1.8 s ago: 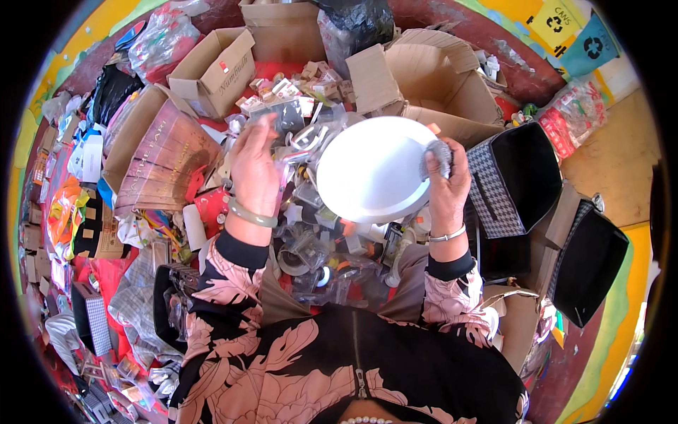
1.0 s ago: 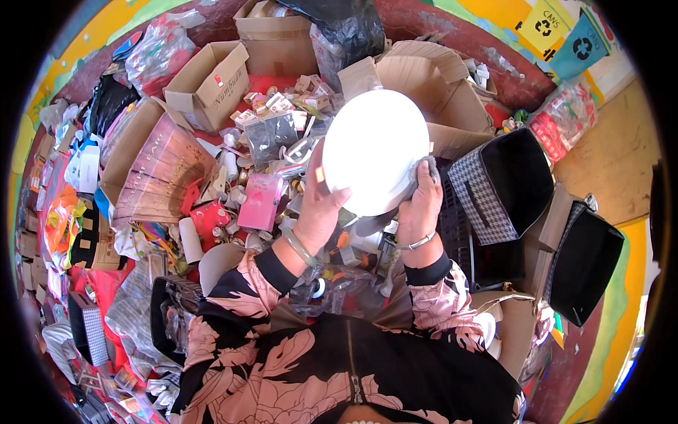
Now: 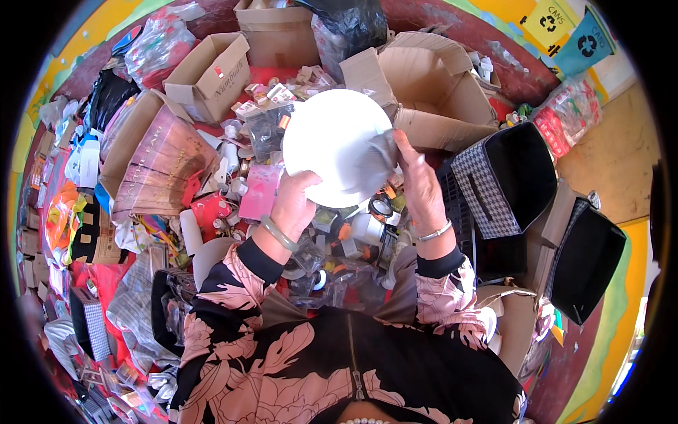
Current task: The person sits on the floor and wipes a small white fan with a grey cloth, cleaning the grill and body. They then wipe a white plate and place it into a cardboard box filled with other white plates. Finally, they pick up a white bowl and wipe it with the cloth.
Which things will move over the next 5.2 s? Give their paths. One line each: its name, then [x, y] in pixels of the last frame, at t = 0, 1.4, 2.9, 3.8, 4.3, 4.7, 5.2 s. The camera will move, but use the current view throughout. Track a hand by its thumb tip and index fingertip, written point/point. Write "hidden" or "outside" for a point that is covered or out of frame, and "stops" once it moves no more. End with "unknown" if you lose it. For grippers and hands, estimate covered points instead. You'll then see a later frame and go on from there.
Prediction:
round white downlight with orange clips: [338, 147] [363, 180] [420, 139] [329, 125] [356, 155] [354, 172] [348, 228]
grey cloth: [373, 164] [400, 157] [458, 141] [411, 162] [406, 171] [392, 190] [353, 205]
left hand: [318, 179]/[321, 157] [339, 180]/[340, 144] [315, 158]/[318, 160] [304, 157]/[310, 142] [323, 173]/[326, 147] [312, 185]/[328, 151] [343, 214]/[360, 195]
right hand: [417, 154]/[408, 132] [417, 159]/[414, 154] [474, 150]/[457, 141] [458, 148]/[441, 144] [414, 166]/[419, 146] [400, 181]/[401, 165] [360, 208]/[362, 193]

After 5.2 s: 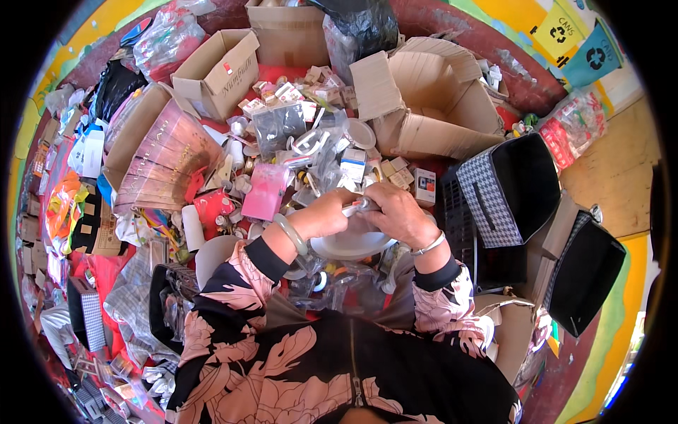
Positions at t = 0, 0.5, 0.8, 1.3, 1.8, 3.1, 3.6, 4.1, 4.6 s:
round white downlight with orange clips: [353, 233] [360, 195] [339, 161] [357, 204] [361, 194] [352, 157] [363, 166] [352, 160] [351, 148]
grey cloth: [359, 210] [400, 182] [444, 179] [383, 174] [405, 187] [368, 189] [418, 173] [412, 149] [331, 152]
left hand: [348, 218]/[366, 200] [327, 200]/[347, 163] [302, 178]/[316, 144] [336, 204]/[356, 168] [329, 188]/[335, 147] [330, 156]/[347, 149] [321, 155]/[335, 146] [326, 152]/[335, 143] [307, 147]/[321, 144]
right hand: [366, 214]/[369, 198] [412, 176]/[411, 168] [475, 162]/[466, 156] [394, 182]/[394, 164] [406, 195]/[407, 178] [380, 189]/[388, 155] [433, 162]/[427, 158] [419, 168]/[430, 140] [344, 201]/[328, 183]

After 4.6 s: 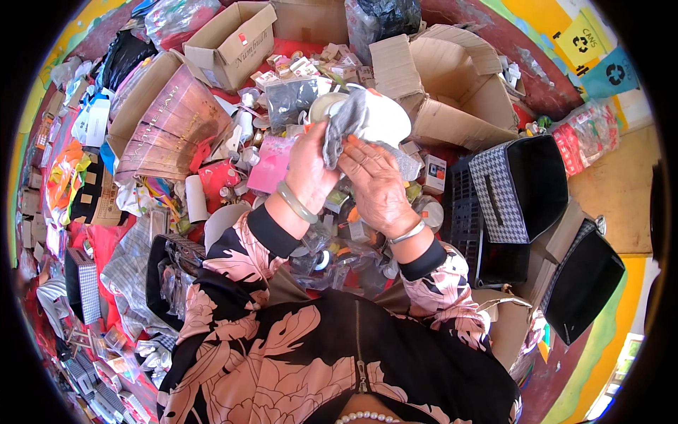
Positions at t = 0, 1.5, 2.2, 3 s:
round white downlight with orange clips: [371, 123] [343, 100] [360, 113] [373, 108]
grey cloth: [350, 125] [371, 142] [416, 144] [383, 180]
left hand: [324, 118]/[339, 116] [309, 103]/[325, 90] [310, 104]/[326, 91] [320, 109]/[337, 87]
right hand: [359, 177]/[344, 157] [365, 168]/[371, 143] [426, 152]/[428, 138] [401, 158]/[403, 143]

